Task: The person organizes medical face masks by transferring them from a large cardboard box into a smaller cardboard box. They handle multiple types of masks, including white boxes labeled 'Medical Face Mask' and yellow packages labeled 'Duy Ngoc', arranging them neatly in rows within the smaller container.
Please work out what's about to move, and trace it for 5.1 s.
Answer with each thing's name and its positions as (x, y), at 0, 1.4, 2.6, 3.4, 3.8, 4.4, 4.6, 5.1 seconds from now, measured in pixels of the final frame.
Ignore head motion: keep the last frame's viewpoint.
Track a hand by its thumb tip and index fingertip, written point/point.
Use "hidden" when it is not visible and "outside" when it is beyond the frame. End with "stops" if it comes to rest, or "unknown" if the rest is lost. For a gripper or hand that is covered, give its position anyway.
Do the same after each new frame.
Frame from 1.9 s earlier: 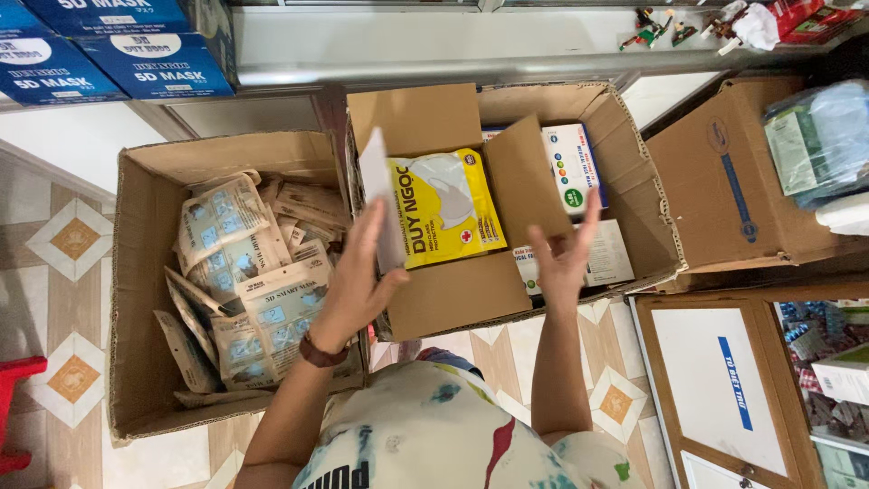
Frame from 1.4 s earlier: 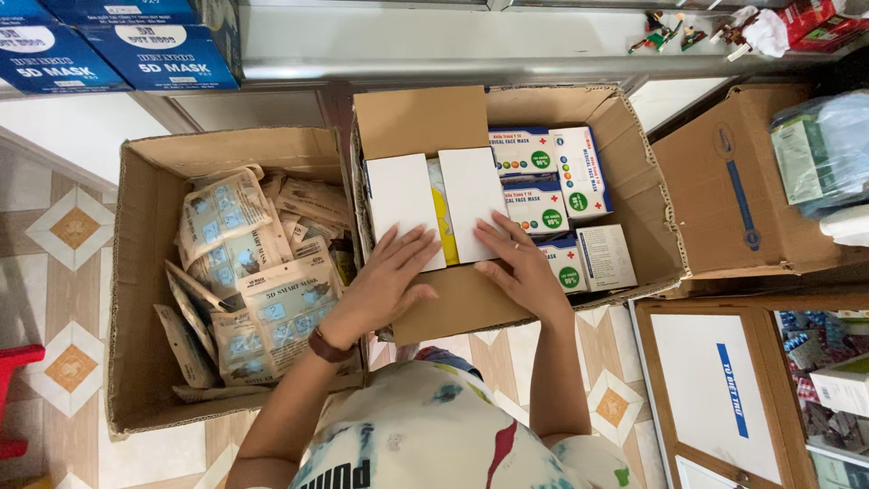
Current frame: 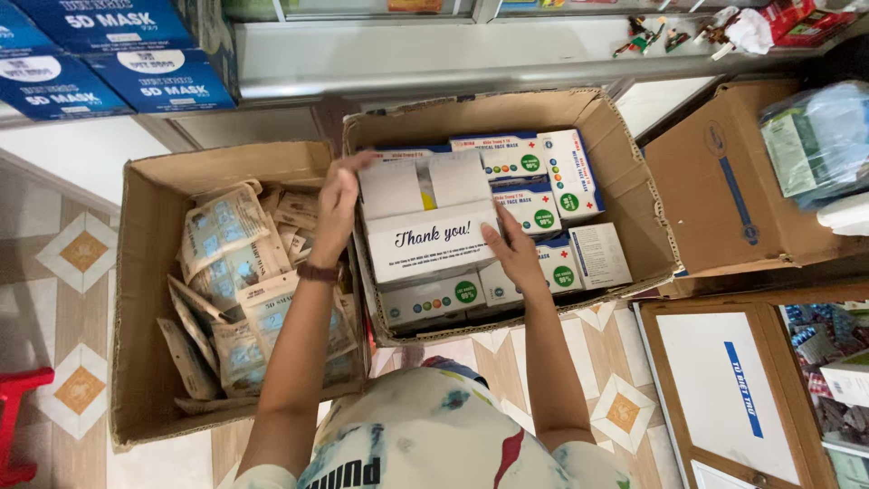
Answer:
blue and white 5D mask carton with yellow packs: (428, 217) (560, 154) (587, 136) stops
left hand: (352, 171)/(356, 150) (563, 153)/(547, 116) (417, 143)/(411, 117) outside outside outside outside (127, 154)/(87, 105)
right hand: (485, 225)/(494, 202) (633, 143)/(632, 148) (485, 109)/(491, 74) outside outside outside outside (279, 168)/(275, 75)

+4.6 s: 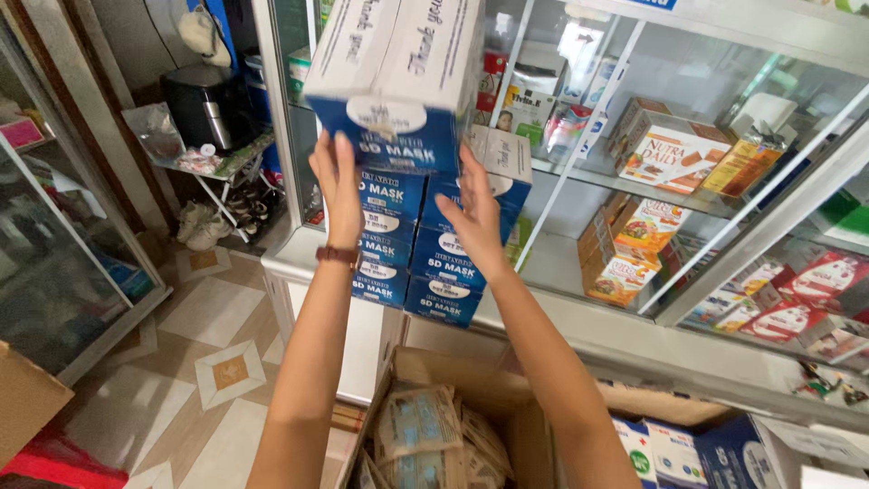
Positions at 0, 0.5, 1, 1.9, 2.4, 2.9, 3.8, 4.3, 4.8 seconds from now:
blue and white 5D mask carton: (396, 82) (594, 307) outside outside outside outside outside outside outside
left hand: (339, 147)/(329, 132) (511, 392)/(493, 344) outside outside outside outside outside outside (583, 440)/(584, 431)
right hand: (437, 198)/(462, 148) (638, 459)/(686, 399) outside outside outside outside (730, 447)/(713, 455) (811, 463)/(789, 473) outside

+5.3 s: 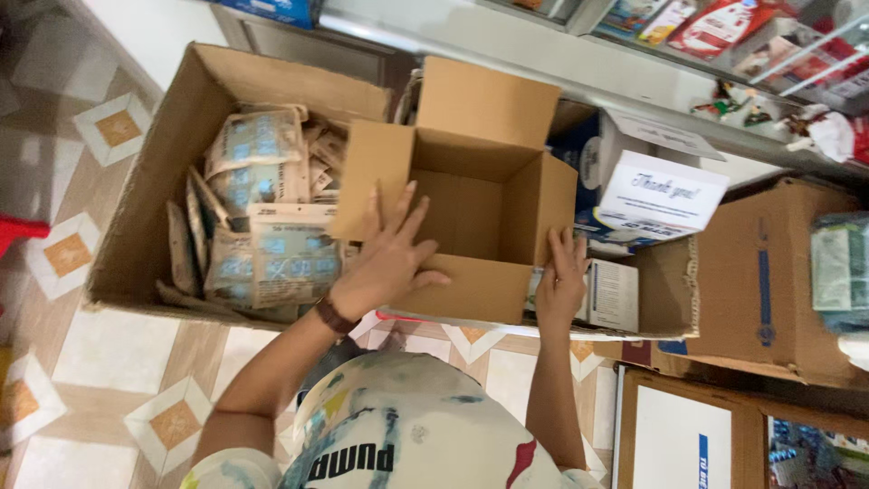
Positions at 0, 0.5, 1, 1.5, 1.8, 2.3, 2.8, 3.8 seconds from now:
beige 5D Smart Mask packet: (293, 253) (293, 253) (293, 253) (286, 245) (218, 187) (356, 175) (525, 175) (458, 203)
left hand: (447, 285)/(431, 246) (414, 241)/(408, 214) (293, 250)/(259, 230) (309, 251)/(287, 231) (269, 223)/(260, 217) (353, 228)/(333, 238) (365, 194)/(350, 154) (360, 203)/(356, 174)
right hand: (553, 260)/(553, 229) (522, 256)/(530, 230) (406, 252)/(407, 235) (401, 256)/(403, 233) (396, 255)/(401, 234) (473, 240)/(467, 216) (561, 200)/(559, 188) (490, 216)/(509, 171)

